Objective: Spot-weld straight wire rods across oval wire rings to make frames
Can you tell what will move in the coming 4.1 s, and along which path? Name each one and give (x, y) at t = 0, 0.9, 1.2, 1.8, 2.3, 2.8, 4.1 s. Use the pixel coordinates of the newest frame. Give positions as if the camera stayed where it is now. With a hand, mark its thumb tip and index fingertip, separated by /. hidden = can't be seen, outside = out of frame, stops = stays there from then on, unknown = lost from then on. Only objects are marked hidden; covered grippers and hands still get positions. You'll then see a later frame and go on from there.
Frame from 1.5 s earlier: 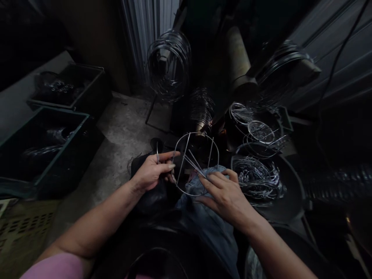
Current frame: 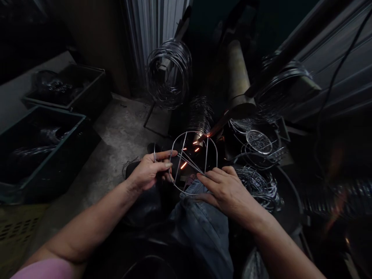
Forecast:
wire ring with two crossbars: (194, 163) (199, 198) (196, 177) (196, 166) (198, 164) (206, 175) hidden
wire ring with two crossbars: (155, 156) (170, 177) (157, 163) (156, 157) (159, 151) (180, 147) (169, 205)
bunch of straight wire rods: (192, 164) (216, 166) (224, 167) (227, 152) (223, 152) (232, 168) (159, 202)
left hand: (173, 165)/(177, 154) (171, 171)/(180, 175) (176, 173)/(178, 167) (177, 161)/(178, 155) (180, 156)/(181, 147) (200, 160)/(198, 152) (173, 215)/(171, 207)
right hand: (197, 195)/(197, 177) (216, 192)/(212, 185) (216, 175)/(215, 172) (209, 158)/(211, 159) (215, 155)/(214, 157) (226, 173)/(227, 172) (162, 233)/(157, 231)

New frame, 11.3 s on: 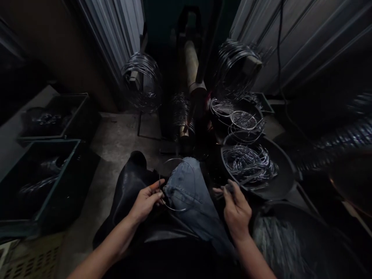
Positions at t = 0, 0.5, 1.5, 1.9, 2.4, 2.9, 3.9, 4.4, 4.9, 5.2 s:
wire ring with two crossbars: (177, 184) (184, 171) (194, 166) (197, 154) (199, 150) (198, 149) (173, 171) (175, 163) (175, 158) (177, 151)
bunch of straight wire rods: (228, 188) (216, 188) (172, 163) (176, 152) (177, 147) (177, 146) (171, 170) (173, 163) (174, 159) (177, 151)
left hand: (164, 194)/(165, 181) (172, 182)/(172, 169) (176, 177)/(180, 163) (180, 164)/(184, 152) (182, 160)/(186, 149) (182, 158)/(186, 147) (154, 180)/(160, 167) (157, 172)/(161, 160) (157, 167)/(161, 155) (160, 158)/(164, 148)
right hand: (222, 193)/(227, 180) (215, 196)/(212, 181) (183, 193)/(174, 178) (186, 179)/(178, 168) (188, 174)/(180, 165) (189, 172)/(180, 163) (181, 200)/(177, 184) (185, 190)/(179, 177) (184, 184)/(180, 171) (187, 177)/(183, 164)

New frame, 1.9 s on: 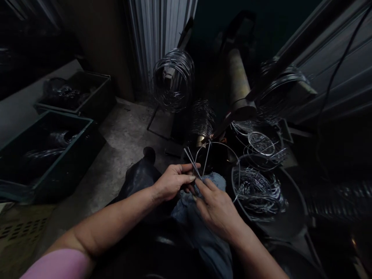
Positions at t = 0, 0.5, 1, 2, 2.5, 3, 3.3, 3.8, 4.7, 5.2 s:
wire ring with two crossbars: (217, 173) (221, 169) (219, 168) (186, 181) (189, 174) (192, 169) (196, 163) (197, 162) (194, 191) (198, 174)
bunch of straight wire rods: (193, 163) (196, 159) (195, 157) (182, 180) (187, 174) (188, 169) (194, 162) (194, 161) (219, 167) (223, 152)
left hand: (197, 179)/(201, 166) (200, 175)/(205, 163) (201, 173)/(205, 160) (165, 189)/(172, 174) (169, 180)/(175, 167) (170, 175)/(177, 162) (176, 166)/(182, 156) (177, 165)/(182, 155) (176, 181)/(179, 171) (185, 159)/(187, 154)
right hand: (199, 196)/(191, 180) (203, 192)/(194, 178) (204, 190)/(195, 177) (187, 217)/(186, 198) (193, 207)/(191, 190) (194, 200)/(192, 184) (199, 194)/(198, 178) (200, 192)/(198, 176) (212, 186)/(210, 181) (212, 165)/(212, 165)

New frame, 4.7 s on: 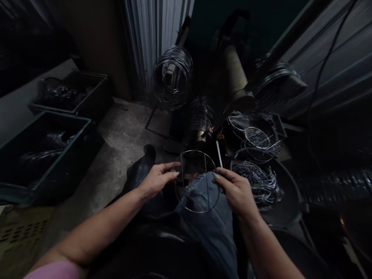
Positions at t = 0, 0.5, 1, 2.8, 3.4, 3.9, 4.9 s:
wire ring with two crossbars: (197, 181) (200, 165) (203, 157) (200, 149) hidden hidden hidden
bunch of straight wire rods: (220, 157) (223, 143) (226, 135) (233, 144) (222, 159) (222, 163) (190, 170)
bundle of wire rings: hidden hidden hidden hidden (171, 79) (171, 120) (165, 202)
left hand: (179, 172)/(182, 164) (188, 151)/(189, 147) (190, 143)/(191, 139) (170, 135)/(165, 121) (163, 60)/(164, 54) (166, 92)/(165, 69) (158, 204)/(162, 187)
right hand: (214, 175)/(212, 171) (213, 155)/(213, 156) (214, 144)/(214, 145) (219, 154)/(219, 152) (212, 176)/(213, 171) (213, 177)/(214, 172) (186, 194)/(184, 185)

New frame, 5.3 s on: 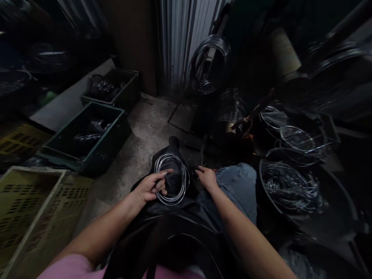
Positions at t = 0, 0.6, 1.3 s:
bundle of wire rings: (171, 179) (144, 128) (56, 158)
left hand: (166, 175)/(173, 172) (154, 130)/(161, 123) (75, 147)/(86, 139)
right hand: (196, 165)/(196, 168) (205, 157)/(205, 161) (186, 168)/(187, 169)

